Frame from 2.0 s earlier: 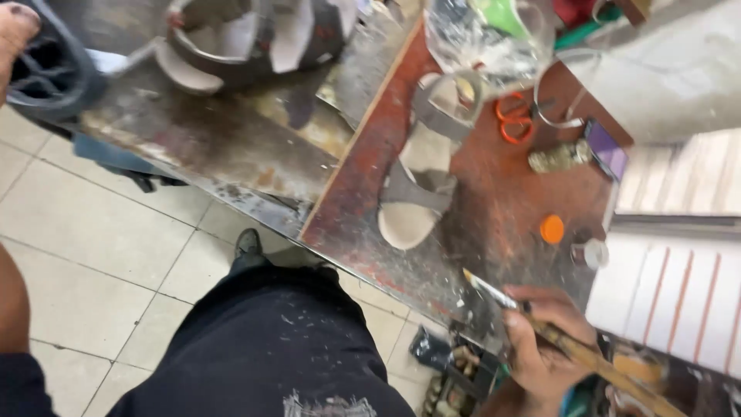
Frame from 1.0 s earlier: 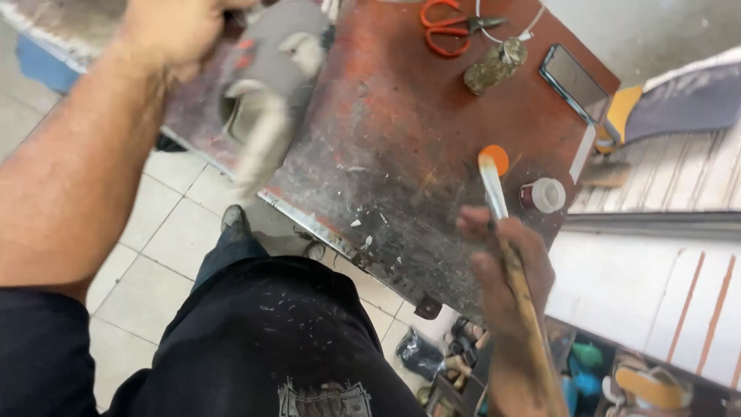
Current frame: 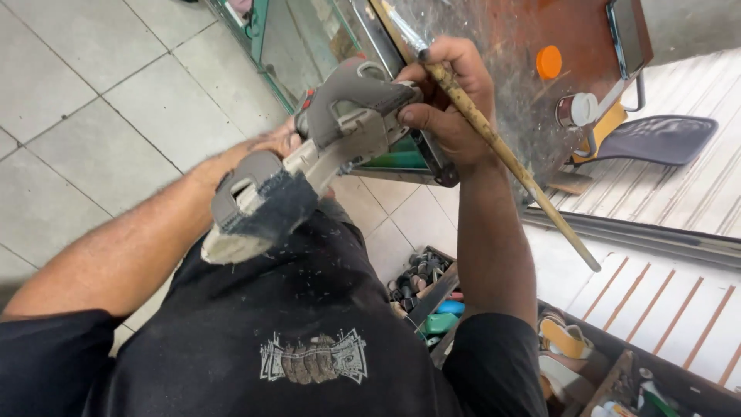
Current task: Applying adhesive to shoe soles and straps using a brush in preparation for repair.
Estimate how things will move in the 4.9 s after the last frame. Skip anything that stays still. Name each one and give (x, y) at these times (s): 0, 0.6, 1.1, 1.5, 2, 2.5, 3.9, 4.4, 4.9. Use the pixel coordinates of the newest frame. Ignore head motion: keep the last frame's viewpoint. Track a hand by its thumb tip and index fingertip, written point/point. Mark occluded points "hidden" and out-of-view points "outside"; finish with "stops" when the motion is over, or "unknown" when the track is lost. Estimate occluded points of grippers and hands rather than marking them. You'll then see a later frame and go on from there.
grey strapped sandal: (310, 162) (437, 253) (442, 256) (411, 227) (445, 218) (502, 227) (494, 230) stops
long wooden-handled brush: (486, 133) (576, 215) outside (713, 117) (700, 119) (689, 116) (612, 118) (633, 137) (638, 148)
left hand: (294, 147)/(318, 109) (435, 220)/(429, 204) (445, 230)/(433, 196) (404, 202)/(402, 167) (444, 196)/(440, 164) (510, 197)/(505, 172) (501, 198)/(497, 170) stops
right hand: (401, 117)/(429, 64) (505, 214)/(533, 173) (639, 138)/(645, 134) (607, 115)/(611, 111) (629, 104)/(637, 103) (669, 87)/(660, 88) (543, 141)/(554, 129) (554, 178)/(563, 168) (562, 174)/(574, 165)

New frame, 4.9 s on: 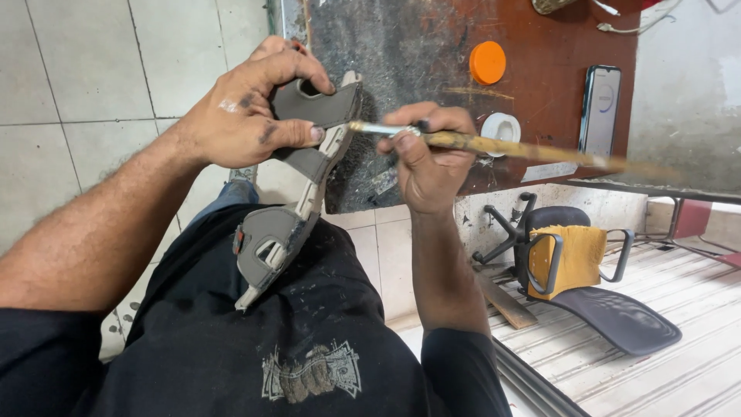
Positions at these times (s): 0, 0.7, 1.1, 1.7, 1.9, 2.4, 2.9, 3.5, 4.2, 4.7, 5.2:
grey strapped sandal: (298, 188) (298, 187) (292, 190) (283, 171) (274, 156) (235, 164) (191, 176) (204, 181) (184, 166) (207, 176) (249, 213)
long wooden-handled brush: (509, 148) (497, 201) (541, 134) (551, 122) (516, 119) (491, 134) (493, 128) (410, 129) (463, 166) (503, 163) (572, 152)
left hand: (320, 136)/(326, 89) (321, 132)/(325, 87) (297, 139)/(305, 86) (278, 116)/(275, 64) (268, 91)/(261, 49) (176, 95)/(181, 54) (125, 120)/(99, 64) (156, 142)/(149, 124) (110, 114)/(82, 56) (150, 120)/(128, 52) (235, 171)/(232, 102)
right hand: (402, 138)/(422, 133) (369, 175)/(388, 177) (407, 120)/(426, 119) (440, 113)/(485, 104) (409, 105)/(439, 101) (386, 112)/(415, 109) (380, 114)/(402, 112) (353, 122)/(376, 113) (309, 171)/(334, 156) (305, 139)/(334, 127) (390, 105)/(425, 93)

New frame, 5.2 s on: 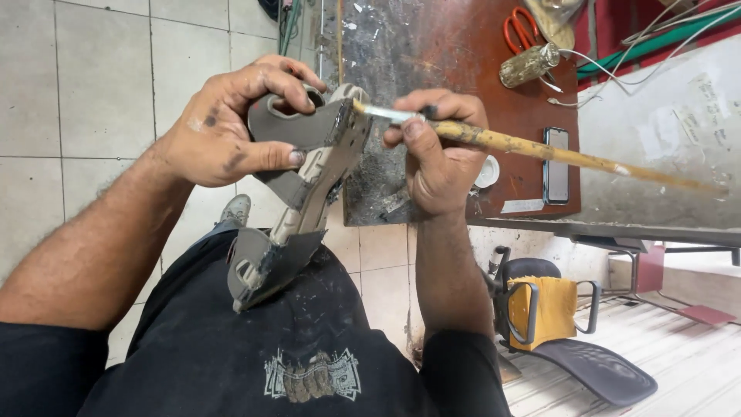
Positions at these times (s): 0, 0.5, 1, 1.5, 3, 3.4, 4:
grey strapped sandal: (303, 195) (310, 198) (303, 190) (305, 189) (312, 189) (317, 175) (336, 176)
long wooden-handled brush: (535, 149) (542, 126) (505, 191) (508, 184) (501, 171) (471, 206) (573, 230)
left hand: (298, 161)/(305, 111) (320, 163)/(327, 120) (319, 149)/(322, 108) (321, 147)/(324, 107) (327, 146)/(325, 106) (335, 114)/(319, 139) (343, 134)/(331, 131)
right hand: (414, 120)/(438, 113) (427, 119)/(444, 116) (383, 171)/(401, 172) (391, 168)/(409, 168) (383, 168)/(399, 170) (360, 238)/(373, 228) (529, 197)/(539, 197)

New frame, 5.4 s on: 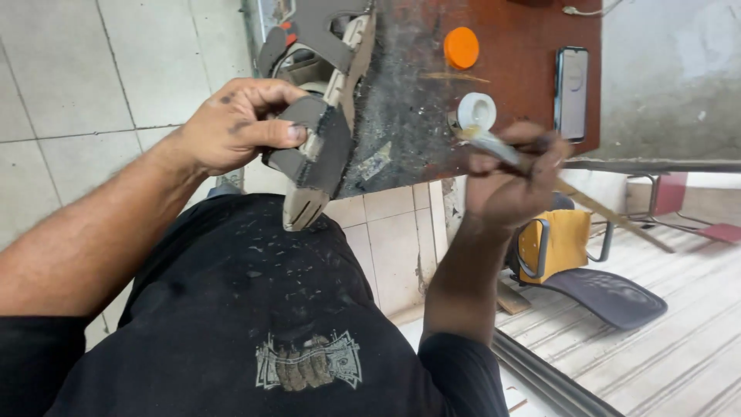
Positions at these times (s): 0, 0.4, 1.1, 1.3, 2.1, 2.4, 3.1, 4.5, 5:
long wooden-handled brush: (565, 188) (488, 137) (497, 130) (503, 111) (520, 168) (524, 154) (500, 230) (535, 130) (557, 90)
left hand: (304, 139)/(311, 116) (315, 141)/(324, 115) (319, 140)/(327, 114) (321, 139)/(331, 113) (313, 138)/(333, 117) (316, 139)/(335, 117) (316, 137)/(335, 115) (322, 135)/(332, 108) (315, 141)/(334, 112)
right hand: (543, 154)/(524, 157) (396, 120)/(414, 113) (392, 125)/(410, 120) (397, 105)/(416, 102) (383, 145)/(397, 149) (391, 130)/(404, 135) (357, 191)/(377, 199) (397, 104)/(419, 105) (406, 73)/(418, 78)

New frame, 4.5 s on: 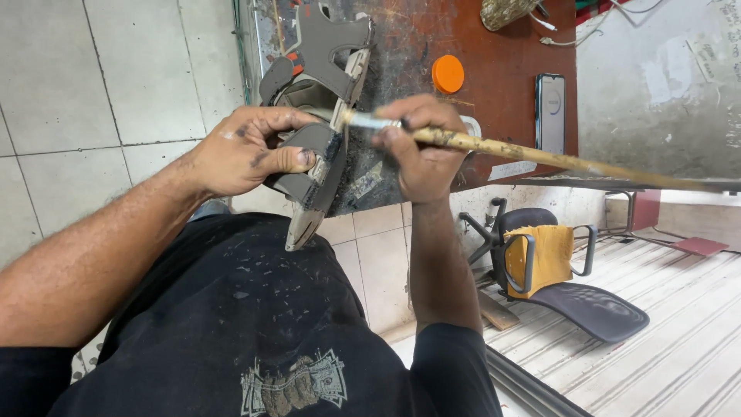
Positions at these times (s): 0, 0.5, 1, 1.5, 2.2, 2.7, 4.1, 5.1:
grey strapped sandal: (318, 122) (322, 123) (319, 124) (317, 124) (319, 123) (320, 122) (331, 130) (343, 96)
long wooden-handled brush: (521, 152) (541, 116) (569, 67) (575, 30) (494, 47) (490, 75) (584, 174) (572, 179)
left hand: (319, 154)/(329, 128) (312, 160)/(331, 132) (312, 158)/(330, 133) (310, 160)/(328, 136) (310, 159)/(327, 135) (307, 157)/(323, 132) (322, 167)/(347, 79) (350, 142)/(354, 37)
right hand: (392, 125)/(412, 127) (400, 97)/(412, 102) (414, 54)/(427, 57) (417, 28)/(428, 31) (397, 68)/(412, 68) (389, 105)/(402, 103) (513, 140)/(526, 137) (439, 162)/(461, 153)

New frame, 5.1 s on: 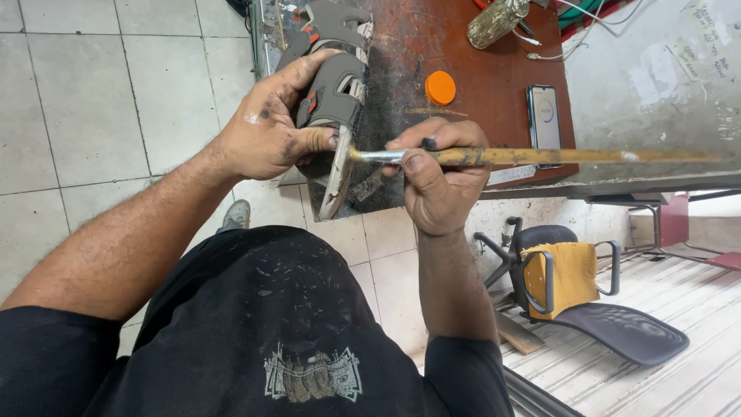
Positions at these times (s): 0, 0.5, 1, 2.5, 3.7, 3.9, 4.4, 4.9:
grey strapped sandal: (333, 102) (339, 95) (340, 87) (348, 79) (350, 81) (344, 75) (352, 89) hidden
long wooden-handled brush: (535, 156) (536, 155) (543, 200) (571, 197) (594, 201) (572, 201) (564, 137) (599, 177)
left hand: (341, 141)/(342, 53) (349, 123)/(351, 45) (356, 107)/(350, 34) (365, 73)/(353, 7) (368, 77)/(354, 4) (362, 71)/outside (331, 83)/(347, 12) (236, 31)/(237, 43)
right hand: (417, 150)/(436, 142) (423, 149)/(448, 139) (401, 200)/(422, 194) (425, 187)/(450, 186) (445, 181)/(468, 178) (411, 196)/(437, 190) (415, 101)/(436, 106) (529, 151)/(531, 144)

